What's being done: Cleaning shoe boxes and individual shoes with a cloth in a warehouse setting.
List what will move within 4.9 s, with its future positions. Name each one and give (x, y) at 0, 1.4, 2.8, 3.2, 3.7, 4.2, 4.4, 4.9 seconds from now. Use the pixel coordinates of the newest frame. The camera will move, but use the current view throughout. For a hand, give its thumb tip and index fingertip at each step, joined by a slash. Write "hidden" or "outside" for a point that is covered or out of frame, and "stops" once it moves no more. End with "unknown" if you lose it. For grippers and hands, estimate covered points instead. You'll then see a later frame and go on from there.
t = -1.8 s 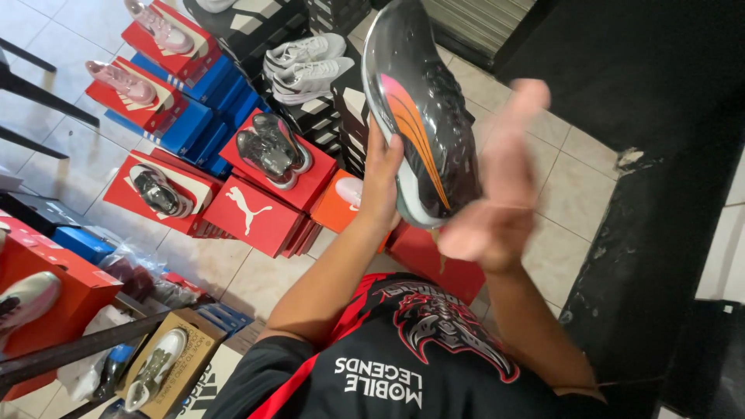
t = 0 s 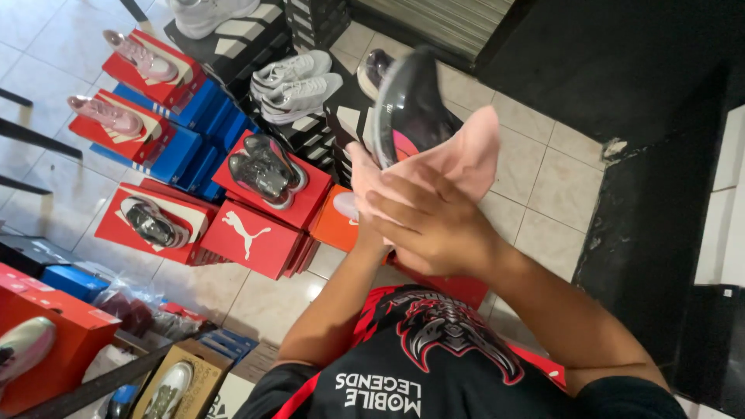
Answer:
black plastic-wrapped sneaker with orange stripe: (413, 122) (388, 151) (423, 211) (388, 114) (389, 162) (396, 111) (393, 135) (429, 153)
pink cleaning cloth: (433, 166) (471, 187) (458, 135) (388, 179) (459, 209) (427, 178) (470, 221) (480, 195)
left hand: (402, 178)/(404, 154) (353, 154)/(388, 139) (380, 205)/(423, 171) (369, 204)/(435, 177) (348, 175)/(400, 151) (394, 171)/(375, 127) (373, 174)/(384, 131) (425, 206)/(400, 141)
right hand: (391, 236)/(372, 214) (461, 214)/(479, 171) (424, 170)/(461, 98) (382, 226)/(384, 172) (443, 232)/(428, 148) (406, 222)/(414, 184) (432, 249)/(439, 236) (480, 190)/(464, 112)

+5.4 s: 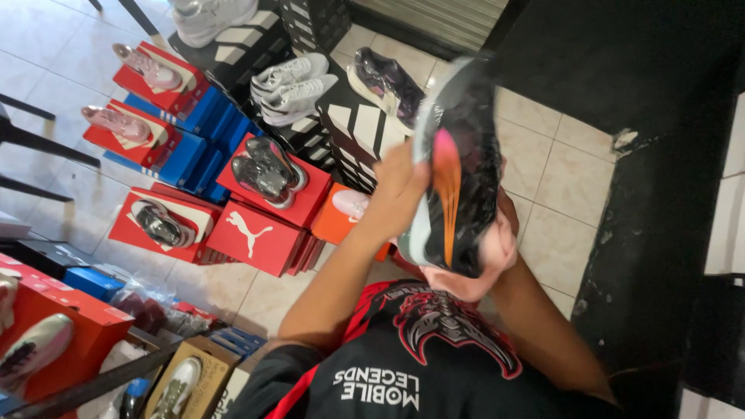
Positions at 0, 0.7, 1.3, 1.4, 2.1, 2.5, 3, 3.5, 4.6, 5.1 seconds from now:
black plastic-wrapped sneaker with orange stripe: (458, 169) (422, 203) (402, 223) (416, 211) (407, 176) (410, 166) (434, 202) (411, 192) (350, 217) (360, 222)
pink cleaning cloth: (480, 265) (457, 214) (459, 139) (471, 153) (515, 135) (430, 199) (475, 159) (445, 233) (421, 284) (403, 289)
left hand: (418, 165)/(423, 145) (396, 223)/(415, 159) (384, 220)/(412, 174) (388, 222)/(414, 173) (374, 202)/(383, 145) (391, 195)/(392, 147) (412, 226)/(420, 169) (420, 226)/(397, 176) (359, 208)/(335, 228) (354, 216)/(343, 231)
right hand: (489, 175)/(450, 155) (462, 203)/(491, 167) (444, 182)/(440, 169) (454, 155)/(452, 142) (509, 148)/(536, 130) (421, 232)/(420, 183) (475, 102)/(459, 97) (440, 197)/(428, 189) (407, 263)/(408, 258) (394, 268)/(395, 265)

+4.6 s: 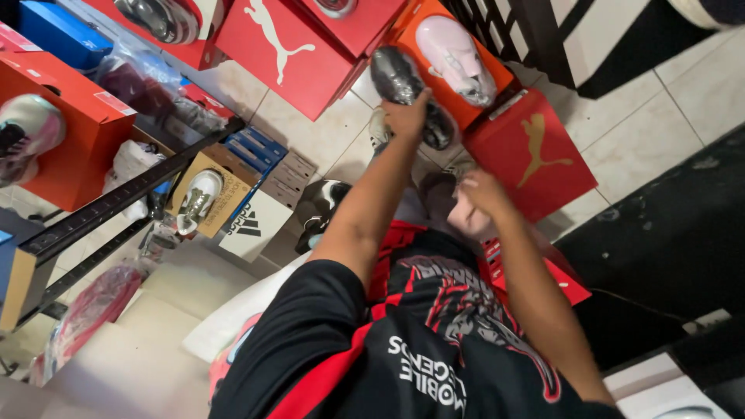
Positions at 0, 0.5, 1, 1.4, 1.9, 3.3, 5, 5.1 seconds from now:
black plastic-wrapped sneaker with orange stripe: (411, 95) (421, 104) (443, 118) stops
pink cleaning cloth: (468, 212) (446, 214) (412, 192) (402, 199) (367, 178) (580, 262) (649, 175) (675, 149)
red Puma shoe box with white logo: (285, 49) (285, 49) (285, 49) (304, 92) (315, 95) (616, 208) (650, 217) (631, 211)
left hand: (429, 88)/(383, 100) (415, 95)/(391, 105) (327, 141)/(320, 140) (323, 102)/(305, 78) (312, 96)/(285, 68) (553, 170)/(537, 157) (597, 174)/(598, 141) (585, 170)/(579, 141)
right hand: (461, 184)/(463, 174) (445, 188)/(445, 180) (406, 165)/(401, 159) (395, 172)/(394, 164) (371, 144)/(371, 149) (614, 239)/(604, 234) (670, 188)/(656, 158) (692, 142)/(651, 150)

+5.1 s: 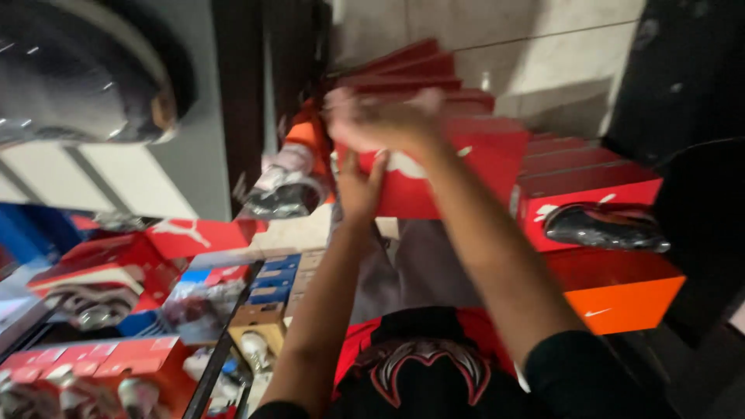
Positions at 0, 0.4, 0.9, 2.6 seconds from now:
pink cleaning cloth: (367, 116) (449, 100) (419, 128) (478, 141)
red Puma shoe box with white logo: (436, 169) (429, 165) (439, 162) (416, 164)
left hand: (387, 154)/(359, 135) (376, 150)/(343, 127) (367, 150)/(354, 128) (351, 132)/(332, 122)
right hand: (354, 114)/(362, 131) (447, 112)/(451, 111) (393, 172)/(388, 158) (433, 172)/(456, 136)

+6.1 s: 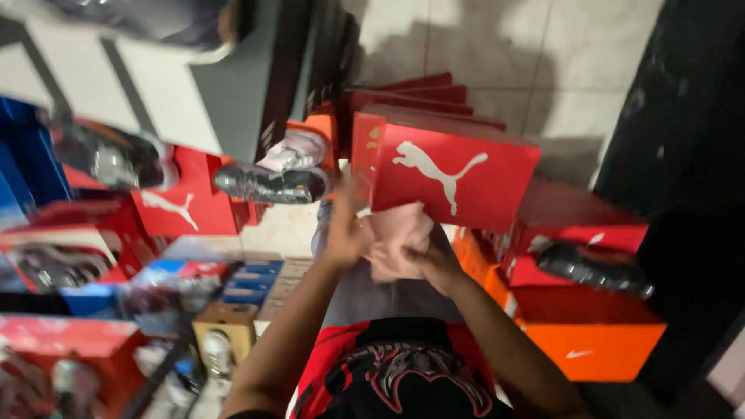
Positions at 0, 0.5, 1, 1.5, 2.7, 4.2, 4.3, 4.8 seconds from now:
pink cleaning cloth: (395, 241) (326, 177) (342, 191) (338, 212) (501, 100) (393, 70) (420, 77) (399, 80)
red Puma shoe box with white logo: (452, 172) (430, 170) (434, 172) (447, 185) (445, 122) (446, 122) (444, 122) (447, 127)
left hand: (372, 219)/(365, 176) (346, 177)/(329, 151) (336, 171)/(343, 167) (330, 181)/(350, 189) (521, 117)/(526, 97) (420, 92)/(406, 65) (446, 97)/(436, 70) (426, 106)/(413, 72)
right hand: (401, 249)/(394, 227) (452, 186)/(500, 138) (485, 176)/(514, 141) (531, 166)/(538, 146) (556, 101)/(533, 85) (540, 100)/(524, 80) (536, 103)/(521, 82) (546, 108)/(525, 91)

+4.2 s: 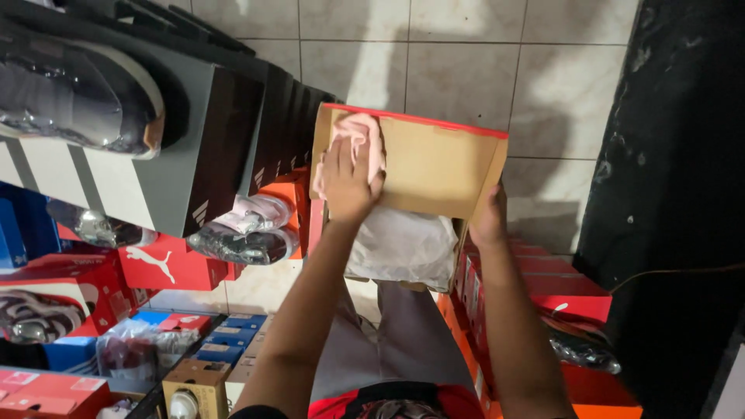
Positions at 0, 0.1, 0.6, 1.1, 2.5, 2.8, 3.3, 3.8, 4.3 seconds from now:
pink cleaning cloth: (355, 145) (380, 156) (362, 153) (358, 148) (373, 264) (321, 369) (352, 294) (479, 269) (503, 192)
red Puma shoe box with white logo: (405, 204) (403, 203) (407, 207) (409, 207) (424, 211) (437, 246) (433, 253) (557, 224) (549, 184)
left hand: (383, 166)/(368, 141) (407, 175)/(397, 150) (391, 177)/(376, 148) (385, 158)/(378, 136) (383, 294)/(393, 278) (355, 348)/(350, 330) (369, 274)/(364, 257) (492, 243)/(482, 215) (504, 182)/(507, 182)
right hand: (499, 184)/(485, 159) (495, 186)/(482, 161) (505, 191)/(486, 169) (506, 192)/(489, 174) (557, 230)/(525, 200) (505, 254)/(525, 229) (484, 267)/(495, 246) (630, 238)/(640, 228) (578, 187)/(596, 187)

